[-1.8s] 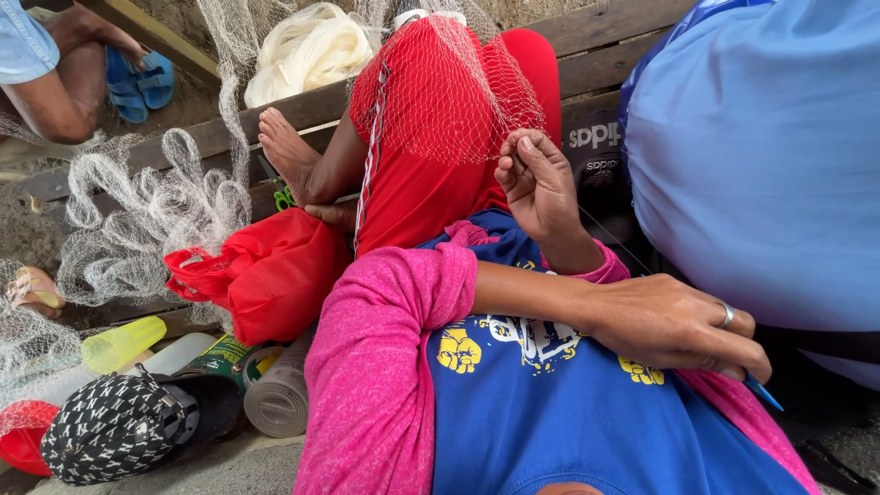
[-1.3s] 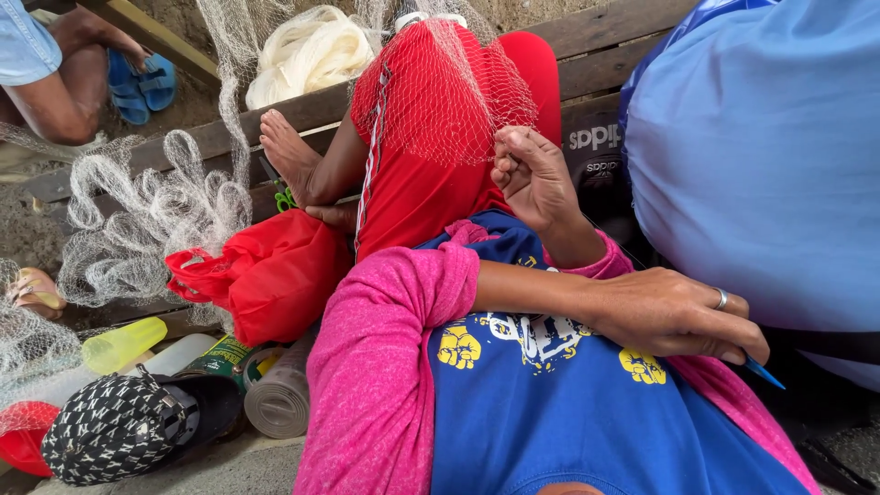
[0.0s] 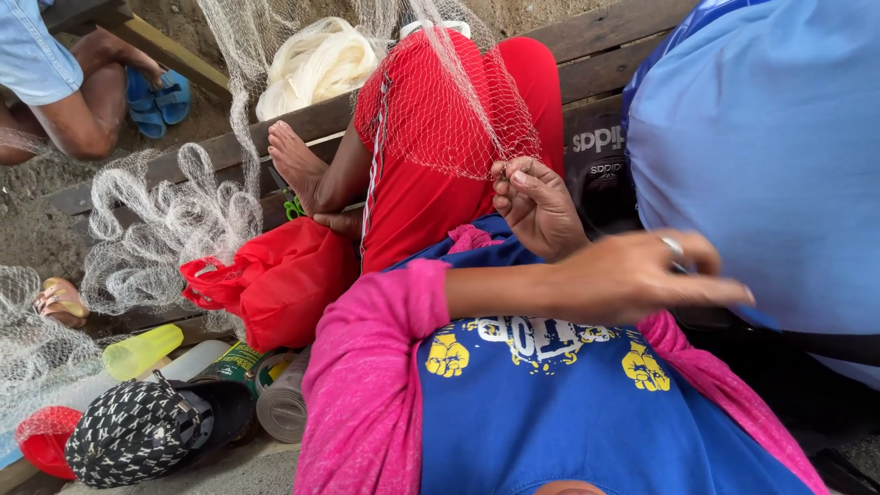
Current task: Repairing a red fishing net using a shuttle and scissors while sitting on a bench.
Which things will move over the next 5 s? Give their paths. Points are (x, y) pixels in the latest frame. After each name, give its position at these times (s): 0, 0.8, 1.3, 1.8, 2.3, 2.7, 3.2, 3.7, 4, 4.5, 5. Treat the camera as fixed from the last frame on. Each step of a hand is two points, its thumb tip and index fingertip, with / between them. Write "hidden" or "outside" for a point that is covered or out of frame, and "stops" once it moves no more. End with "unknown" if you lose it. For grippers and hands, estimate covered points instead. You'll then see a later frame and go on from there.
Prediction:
white mesh fishing net: (454, 99) (448, 95) (452, 86) (447, 86) (438, 86) (440, 89) (436, 92) (427, 100) (419, 109) (398, 109) (393, 99)
blue netting shuttle: (743, 311) (460, 188) (463, 183) (501, 171) (389, 202) (448, 171) (497, 218) (351, 301) hidden hidden hidden
left hand: (673, 284)/(743, 288) (450, 199)/(468, 182) (450, 188)/(473, 175) (484, 177)/(495, 165) (409, 209)/(428, 196) (434, 163)/(449, 163) (488, 211)/(499, 206) (371, 306)/(388, 302) (394, 275)/(401, 249) (420, 295)/(433, 270) (422, 294)/(445, 275)
right hand: (514, 177)/(513, 173) (501, 179)/(499, 175) (497, 180)/(495, 176) (475, 179)/(481, 173) (482, 166)/(482, 163) (496, 171)/(490, 169) (482, 175)/(479, 176) (461, 195)/(459, 192) (427, 209)/(423, 205) (410, 199)/(406, 198) (424, 164)/(418, 166)

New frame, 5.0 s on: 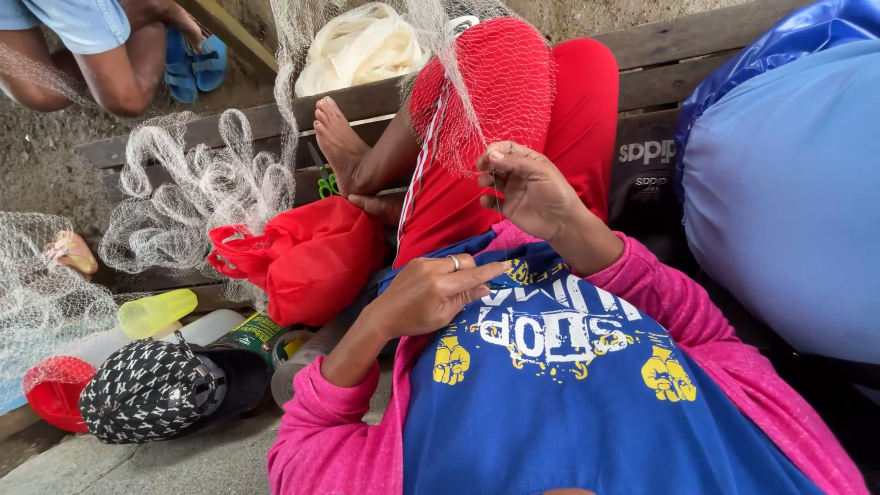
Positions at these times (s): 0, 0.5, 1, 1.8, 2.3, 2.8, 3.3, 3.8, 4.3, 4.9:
white mesh fishing net: (474, 85) (471, 87) (479, 86) (512, 89) (513, 88) (515, 88) (510, 90) (511, 89) (509, 88) (501, 92)
blue netting shuttle: hidden hidden (552, 271) (626, 269) (639, 273) (649, 287) (639, 280) (635, 283) (630, 285) (447, 167)
left hand: (485, 283)/(509, 266) (495, 286)/(522, 271) (530, 284)/(550, 270) (613, 264)/(637, 241) (627, 271)/(648, 249) (635, 280)/(661, 264) (626, 278)/(650, 261) (620, 292)/(643, 279) (614, 282)/(641, 265) (469, 180)/(461, 146)
right hand: (494, 155)/(487, 156) (498, 163)/(489, 168) (507, 160)/(504, 161) (588, 147)/(576, 146) (579, 153)/(571, 155) (584, 147)/(583, 152) (573, 152)/(560, 166) (569, 140)/(568, 153) (577, 135)/(571, 147) (562, 152)/(544, 154)

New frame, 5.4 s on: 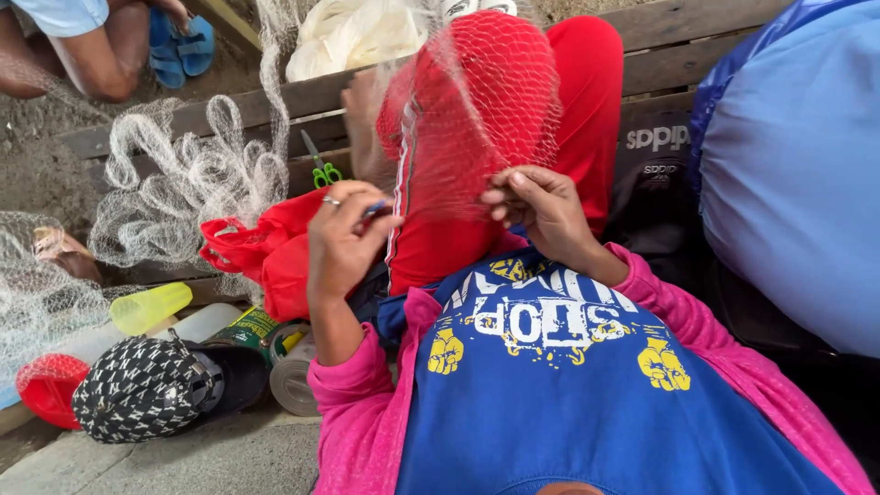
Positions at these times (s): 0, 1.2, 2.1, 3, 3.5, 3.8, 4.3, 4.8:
white mesh fishing net: (470, 103) (488, 104) (491, 93) (502, 99) stops
blue netting shuttle: (374, 210) (657, 211) (685, 231) (656, 169) (664, 174) (665, 174) (665, 173) (667, 187)
green-handled scissors: (322, 166) hidden (325, 162) (537, 242) (550, 224) (551, 222) (537, 230) (542, 225)
left hand: (398, 214)/(385, 201) (326, 150)/(324, 148) (332, 169)/(328, 161) (541, 269)/(549, 229) (554, 246)/(559, 206) (553, 241)/(559, 203) (532, 250)/(546, 211) (533, 244)/(552, 203)
right hand: (514, 176)/(498, 177) (581, 188)/(576, 176) (620, 192)/(599, 196) (581, 177)/(591, 164) (585, 182)/(591, 169) (585, 182)/(590, 171) (581, 184)/(584, 176) (581, 187)/(582, 180)

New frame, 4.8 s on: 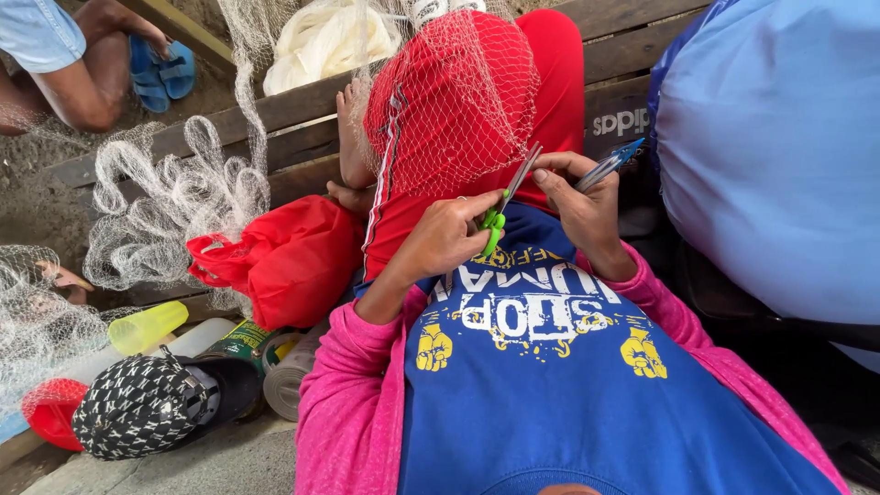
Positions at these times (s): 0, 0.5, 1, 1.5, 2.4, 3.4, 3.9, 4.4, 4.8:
white mesh fishing net: (447, 94) (432, 85) (432, 85) (424, 76) (180, 154) (139, 143) (373, 113) (419, 113) (416, 115)
blue netting shuttle: (609, 164) (606, 157) (527, 96) (558, 74) outside hidden hidden (670, 149) (667, 134)
green-handled scissors: (499, 212) (494, 216) (285, 176) (288, 187) stops
left hand: (491, 231)/(506, 189) (493, 234)/(503, 192) (289, 192)/(284, 187) (332, 130)/(353, 152) (135, 356)/(122, 353) (91, 246)/(79, 239) (202, 200)/(190, 188) (220, 162)/(215, 152) (253, 139)/(246, 127)
right hand: (529, 171)/(529, 164) (533, 163)/(529, 157) (470, 97)/(481, 56) (491, 97)/(512, 50) outside/(413, 2) outside (747, 200)/(726, 227) (630, 125)/(626, 136) (624, 112)/(619, 133)

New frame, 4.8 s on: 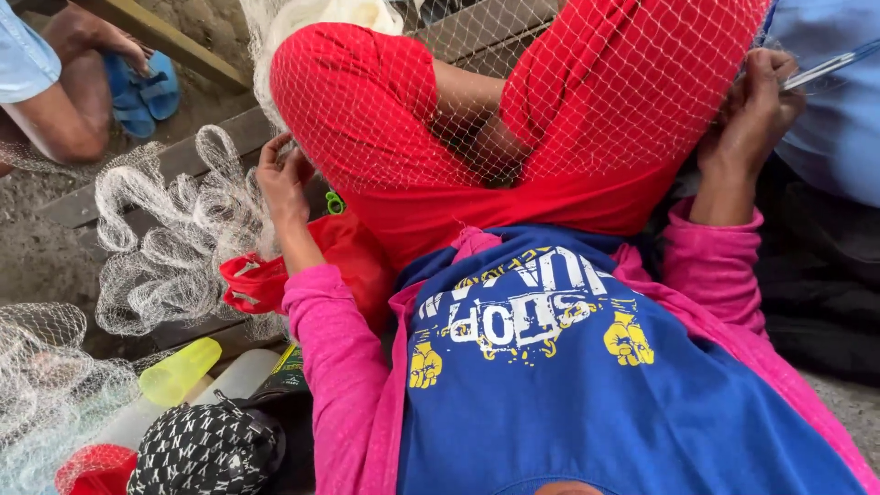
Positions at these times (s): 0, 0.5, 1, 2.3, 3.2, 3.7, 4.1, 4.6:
white mesh fishing net: (481, 96) (475, 102) (480, 88) (461, 96) (470, 92) (458, 95) (453, 92) (444, 82)
blue netting shuttle: (825, 69) (801, 85) (817, 79) (702, 145) (760, 131) (679, 91) (645, 74) (618, 75)
left hand: (301, 148)/(290, 136) (301, 144)/(293, 128) (284, 162)/(259, 145) (210, 215)/(218, 209) (289, 191)/(288, 188) (301, 155)/(300, 158) (316, 130)/(321, 128) (344, 149)/(348, 145)
right hand: (761, 52)/(753, 78) (761, 57)/(751, 74) (765, 57)/(756, 75) (638, 127)/(638, 142) (723, 97)/(712, 110) (630, 76)/(617, 84) (599, 64)/(587, 72) (567, 71)/(556, 85)

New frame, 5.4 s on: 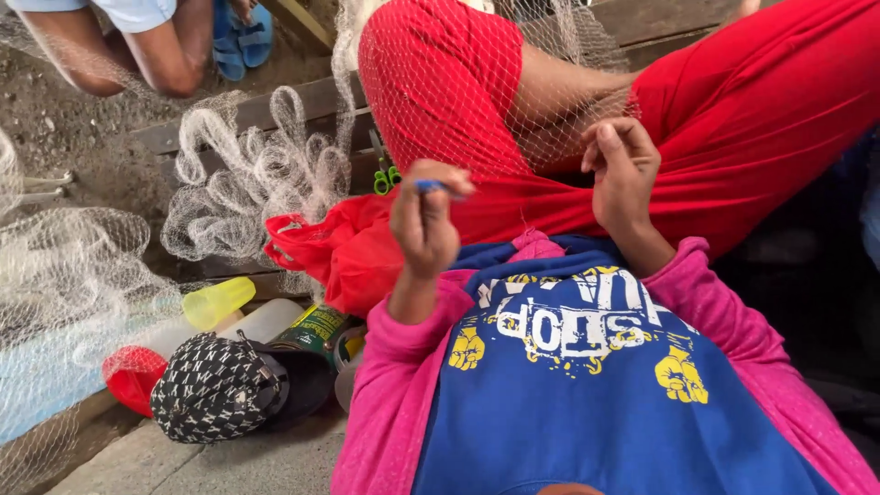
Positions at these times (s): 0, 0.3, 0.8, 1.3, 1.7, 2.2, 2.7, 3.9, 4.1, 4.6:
white mesh fishing net: (495, 89) (475, 102) (459, 121) (485, 112) (470, 121) (456, 116) (454, 119) (446, 117) (442, 116) (429, 117)
blue netting shuttle: (432, 187) (513, 223) (482, 272) (414, 230) (417, 220) (416, 210) (405, 212) (408, 209) (387, 206) (382, 202)
left hand: (433, 197)/(457, 188) (534, 210)/(519, 173) (491, 248)/(486, 246) (416, 213)/(413, 215) (414, 203)/(415, 201) (413, 194)/(415, 189) (405, 196)/(406, 192) (406, 192)/(406, 187) (381, 190)/(382, 187) (377, 201)/(379, 192)
right hand: (605, 128)/(598, 134) (565, 162)/(556, 170) (565, 47)/(545, 46) (642, 97)/(648, 94) (590, 114)/(591, 112) (542, 125)/(533, 127) (535, 139)/(544, 142) (516, 135)/(525, 134) (531, 129)/(530, 135) (505, 126)/(504, 127)

